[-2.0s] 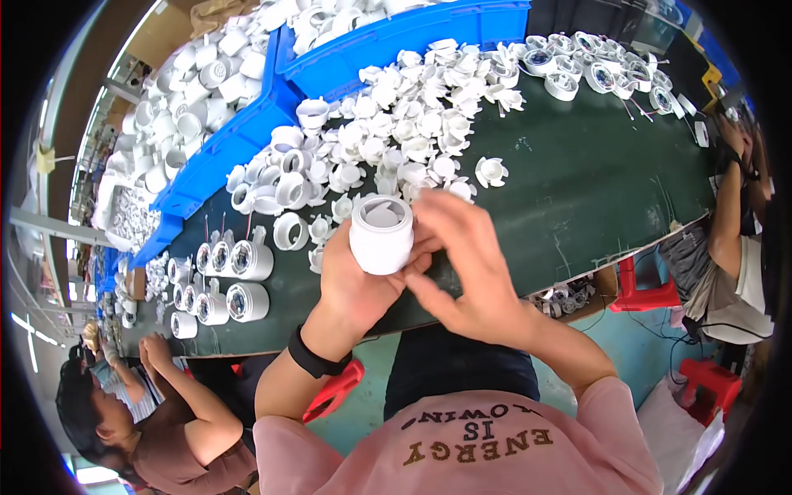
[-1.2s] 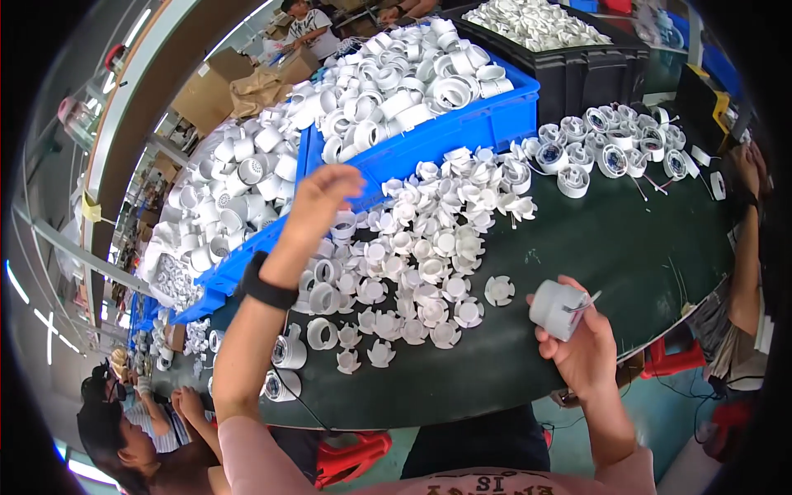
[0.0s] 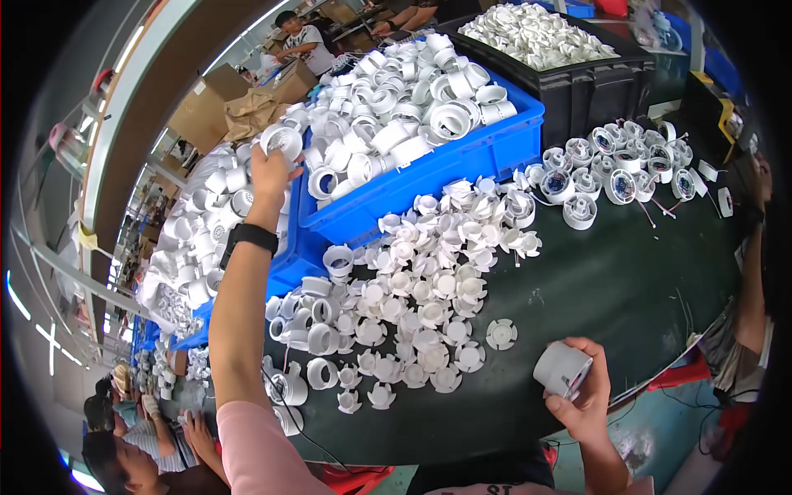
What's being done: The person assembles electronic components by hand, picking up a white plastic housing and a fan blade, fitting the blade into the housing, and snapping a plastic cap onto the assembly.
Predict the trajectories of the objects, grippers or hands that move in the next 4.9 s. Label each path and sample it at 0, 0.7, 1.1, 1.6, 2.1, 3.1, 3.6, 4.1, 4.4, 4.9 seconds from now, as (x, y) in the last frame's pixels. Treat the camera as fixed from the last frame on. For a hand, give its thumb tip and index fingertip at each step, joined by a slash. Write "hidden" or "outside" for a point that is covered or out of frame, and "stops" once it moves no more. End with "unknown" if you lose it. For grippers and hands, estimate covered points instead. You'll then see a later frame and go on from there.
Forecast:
capped white fan motor assembly: (563, 370) (473, 449) (447, 454) (444, 457) (411, 431) (287, 420) stops
white outer housing with tab: (281, 144) (439, 423) (419, 445) (431, 452) (392, 423) (295, 420) stops
white motor housing with wire: (620, 187) (620, 187) (620, 187) (620, 187) (620, 187) (623, 226) (530, 290) (514, 311) (516, 307) (392, 461)
white fan blade: (501, 334) (501, 334) (501, 334) (501, 334) (501, 334) (501, 334) (501, 334) (501, 334) (472, 368) (426, 414)
left hand: (280, 148)/(279, 137) (439, 461)/(440, 379) (412, 444)/(434, 415) (420, 423)/(447, 435) (411, 441)/(387, 402) (296, 435)/(287, 426) (352, 434)/(352, 429) (358, 437)/(357, 432) (370, 440)/(367, 432) (420, 483)/(378, 415)
right hand: (549, 401)/(572, 340) (474, 473)/(496, 418) (455, 475)/(454, 425) (455, 477)/(446, 438) (464, 432)/(458, 388) (609, 216)/(613, 218) (531, 304)/(532, 291) (509, 333)/(502, 294) (510, 330)/(496, 296) (405, 473)/(375, 441)

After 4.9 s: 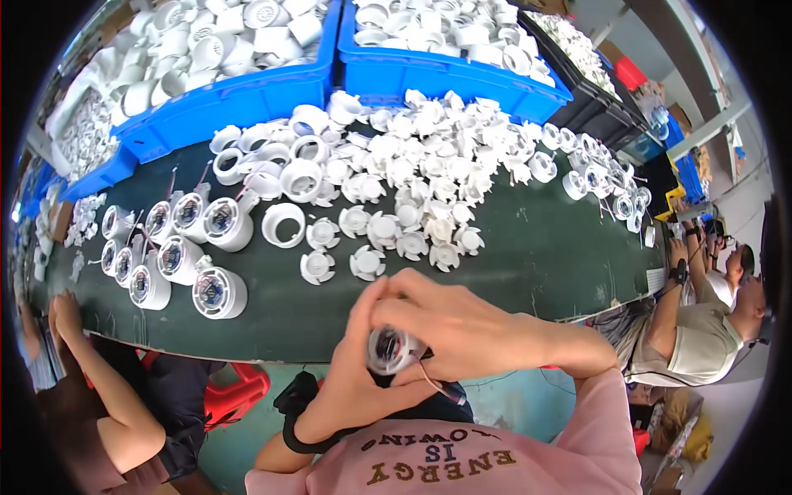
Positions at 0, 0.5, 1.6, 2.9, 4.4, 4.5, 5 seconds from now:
white motor housing with wire: (391, 349) (307, 357) (420, 342) (520, 281) (544, 271) stops
white fan blade: (405, 299) (344, 343) hidden hidden hidden hidden hidden
white ring cap: (345, 108) (349, 110) (440, 343) (513, 267) (537, 260) (532, 259) (531, 269)
white outer housing with tab: hidden hidden hidden hidden (369, 4) outside (399, 148)
left hand: (427, 377)/(380, 281) (291, 329)/(331, 317) (393, 308)/(413, 315) (496, 316)/(492, 252) (363, 10)/outside (354, 2)/outside (376, 134)/(428, 118)
right hand: (405, 365)/(379, 316) (354, 125)/(357, 112) (424, 371)/(439, 339) (478, 295)/(514, 247) (522, 292)/(537, 257) (520, 293)/(534, 258) (520, 291)/(532, 261)

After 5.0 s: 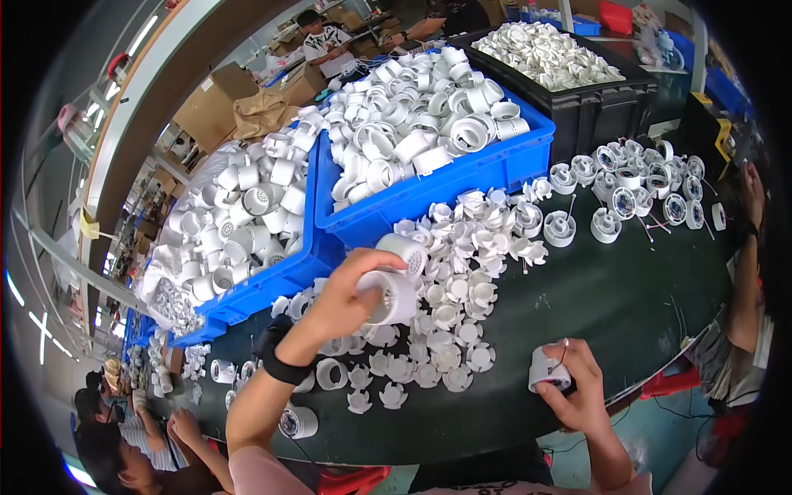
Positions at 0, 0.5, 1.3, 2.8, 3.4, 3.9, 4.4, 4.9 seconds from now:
white motor housing with wire: (553, 369) (470, 475) (456, 458) (425, 455) (311, 443) (299, 423) stops
white ring cap: (540, 370) (448, 448) (444, 449) hidden hidden hidden hidden hidden
white outer housing with tab: (387, 297) (437, 414) (422, 443) (415, 443) (318, 441) (308, 424) stops
white outer housing with grille: (402, 255) (420, 287) stops
white motor housing with wire: (559, 229) (559, 229) (559, 229) (559, 229) (564, 230) (518, 313) (483, 296) (586, 278)
left hand: (362, 296)/(398, 262) (442, 412)/(463, 381) (391, 434)/(420, 398) (449, 464)/(414, 413) (304, 433)/(316, 432) (291, 422)/(279, 411) (488, 388)/(482, 355) (480, 339)/(478, 328)
right hand: (538, 389)/(552, 353) (463, 485)/(465, 430) (476, 451)/(462, 413) (457, 466)/(453, 425) (569, 241)/(557, 203) (520, 308)/(528, 285) (486, 303)/(478, 273) (585, 284)/(584, 255)

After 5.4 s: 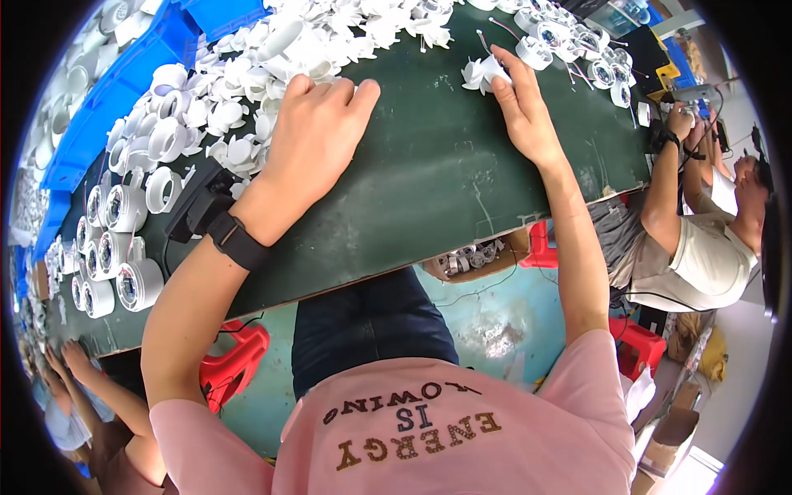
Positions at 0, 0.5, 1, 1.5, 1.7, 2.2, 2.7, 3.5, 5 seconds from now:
white motor housing with wire: (497, 71) (503, 70) (492, 73) (512, 74) (511, 93) (214, 297) (171, 319) (178, 300) (300, 309)
white fan blade: (488, 75) (487, 86) (480, 86) (496, 85) (494, 111) (283, 296) (257, 314) (264, 279) hidden
white ring cap: hidden hidden hidden hidden hidden hidden outside (311, 273) (340, 303)
white fan blade: (474, 77) (446, 71) stops
left hand: (350, 109)/(363, 98) (440, 114)/(445, 96) (344, 104)/(369, 87) (360, 89)/(397, 72) (392, 147)/(401, 131) (220, 259)/(277, 243) (192, 285)/(249, 250) (216, 261)/(254, 249) (298, 294)/(317, 256)
right hand: (498, 78)/(496, 50) (508, 78)/(504, 50) (495, 85)/(501, 51) (511, 83)/(511, 53) (539, 93)/(495, 68) (338, 75)/(323, 53) outside (322, 231)/(339, 247) (337, 338)/(317, 247)

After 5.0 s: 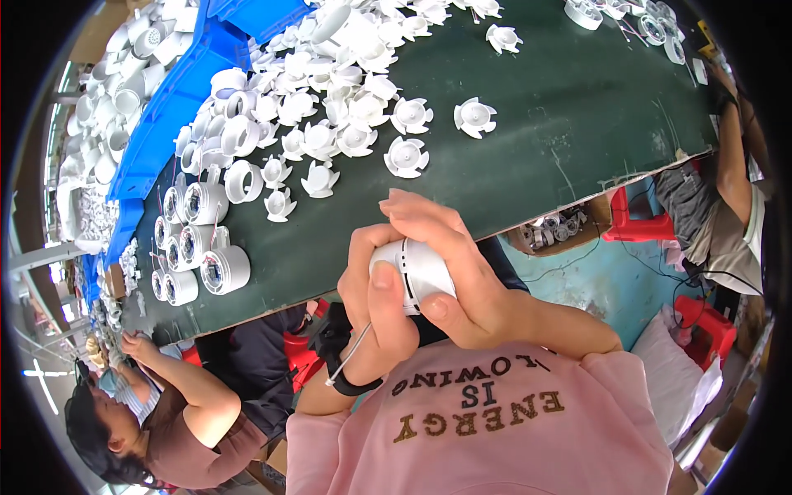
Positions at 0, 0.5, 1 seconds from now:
white motor housing with wire: (390, 277) (370, 246) (504, 167)
white ring cap: (428, 276) (403, 242) (482, 140)
left hand: (385, 268)/(403, 230) (343, 215)/(370, 194) (381, 51)/(300, 27)
right hand: (424, 311)/(403, 220) (399, 284)/(406, 177) (503, 186)/(500, 101)

